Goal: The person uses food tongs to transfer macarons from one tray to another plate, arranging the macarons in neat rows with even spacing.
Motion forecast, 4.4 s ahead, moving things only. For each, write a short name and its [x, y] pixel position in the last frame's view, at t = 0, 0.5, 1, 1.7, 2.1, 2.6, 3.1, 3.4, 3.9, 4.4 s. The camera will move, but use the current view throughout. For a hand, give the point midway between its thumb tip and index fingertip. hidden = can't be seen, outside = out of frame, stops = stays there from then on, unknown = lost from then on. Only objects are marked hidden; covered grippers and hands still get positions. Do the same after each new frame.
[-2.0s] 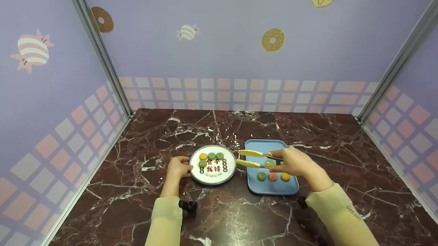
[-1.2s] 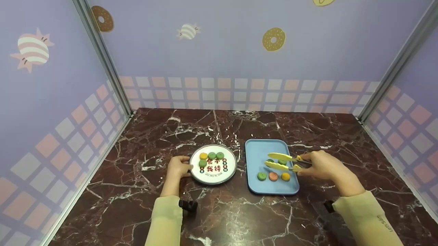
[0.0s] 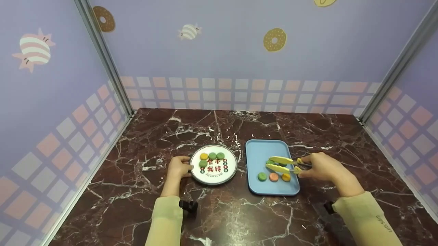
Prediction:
yellow food tongs: [290, 165] [290, 164] [284, 161] [262, 160] [247, 160] [236, 161] stops
green macaron: [271, 163] [269, 162] [263, 160] [242, 159] [226, 160] [217, 161] [213, 162] stops
right hand: [295, 168] [294, 166] [289, 161] [267, 160] [252, 161] [240, 162] [238, 164] [238, 164] [237, 164] [240, 162]

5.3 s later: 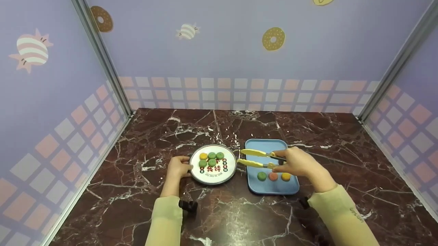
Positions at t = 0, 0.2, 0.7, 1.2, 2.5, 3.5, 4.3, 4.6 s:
yellow food tongs: [264, 159] [271, 159] [291, 162] [301, 164] [302, 164] [279, 159] [254, 160] [247, 161]
green macaron: [283, 161] [283, 161] [283, 161] [283, 161] [281, 160] [257, 158] [234, 160] [226, 161]
right hand: [270, 159] [277, 159] [296, 162] [307, 165] [306, 165] [283, 159] [259, 161] [252, 163]

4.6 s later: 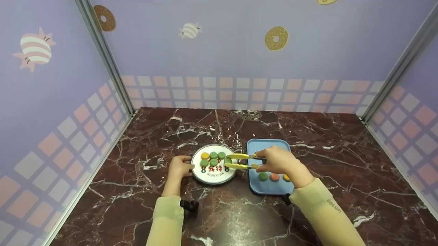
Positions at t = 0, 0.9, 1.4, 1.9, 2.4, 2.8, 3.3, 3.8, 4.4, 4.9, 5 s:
yellow food tongs: [249, 161] [243, 162] [243, 161] [261, 163] [282, 172] [287, 176] [286, 176] [286, 177] [284, 175] [271, 168] [268, 167]
green macaron: [264, 176] [264, 176] [264, 176] [264, 176] [264, 176] [264, 176] [264, 176] [264, 176] [261, 174] [248, 167] [244, 167]
right hand: [253, 163] [247, 164] [249, 165] [265, 163] [287, 173] [292, 175] [291, 177] [290, 178] [289, 176] [276, 171] [271, 171]

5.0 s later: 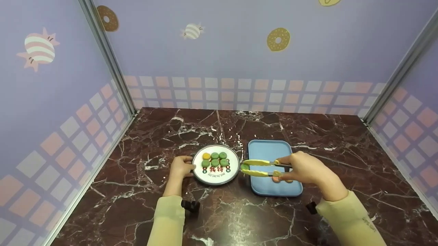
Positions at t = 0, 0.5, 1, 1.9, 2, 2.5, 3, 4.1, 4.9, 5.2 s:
yellow food tongs: [269, 168] [248, 167] [233, 169] [228, 170] [228, 170] [230, 170] [249, 169] [295, 178] [300, 180] [299, 180]
green macaron: [245, 167] [225, 167] [210, 169] [206, 170] stops
right hand: [272, 172] [252, 168] [238, 170] [233, 172] [233, 171] [236, 170] [255, 169] [301, 179] [306, 181] [305, 181]

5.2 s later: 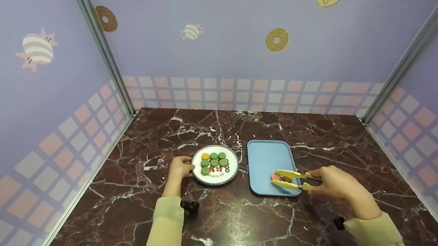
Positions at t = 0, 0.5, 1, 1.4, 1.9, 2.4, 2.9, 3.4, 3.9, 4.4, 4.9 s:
yellow food tongs: [298, 180] [298, 180] [296, 179] [286, 175] [268, 171] [251, 168] [239, 168] [237, 169] [238, 169] [248, 170] [271, 173]
pink macaron: [275, 178] [275, 178] [273, 176] [263, 173] [245, 170] [228, 168] [217, 169] stops
right hand: [304, 181] [303, 182] [302, 180] [292, 175] [274, 171] [255, 169] [243, 170] [242, 171] [242, 171] [253, 170] [276, 171]

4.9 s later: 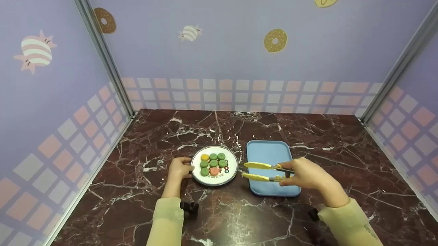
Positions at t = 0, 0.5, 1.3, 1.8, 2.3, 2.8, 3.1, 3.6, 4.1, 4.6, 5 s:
yellow food tongs: [270, 173] [296, 177] [312, 182] [311, 182] [310, 181] [309, 180] [300, 176] [282, 172] [267, 169] [255, 167] [247, 168]
yellow macaron: [287, 178] [287, 178] [287, 178] [287, 178] [287, 178] [285, 177] [276, 173] [258, 170] [244, 168] [232, 167] [225, 169]
right hand: [276, 172] [301, 178] [321, 184] [318, 183] [316, 183] [314, 182] [306, 177] [287, 172] [273, 169] [259, 168] [251, 169]

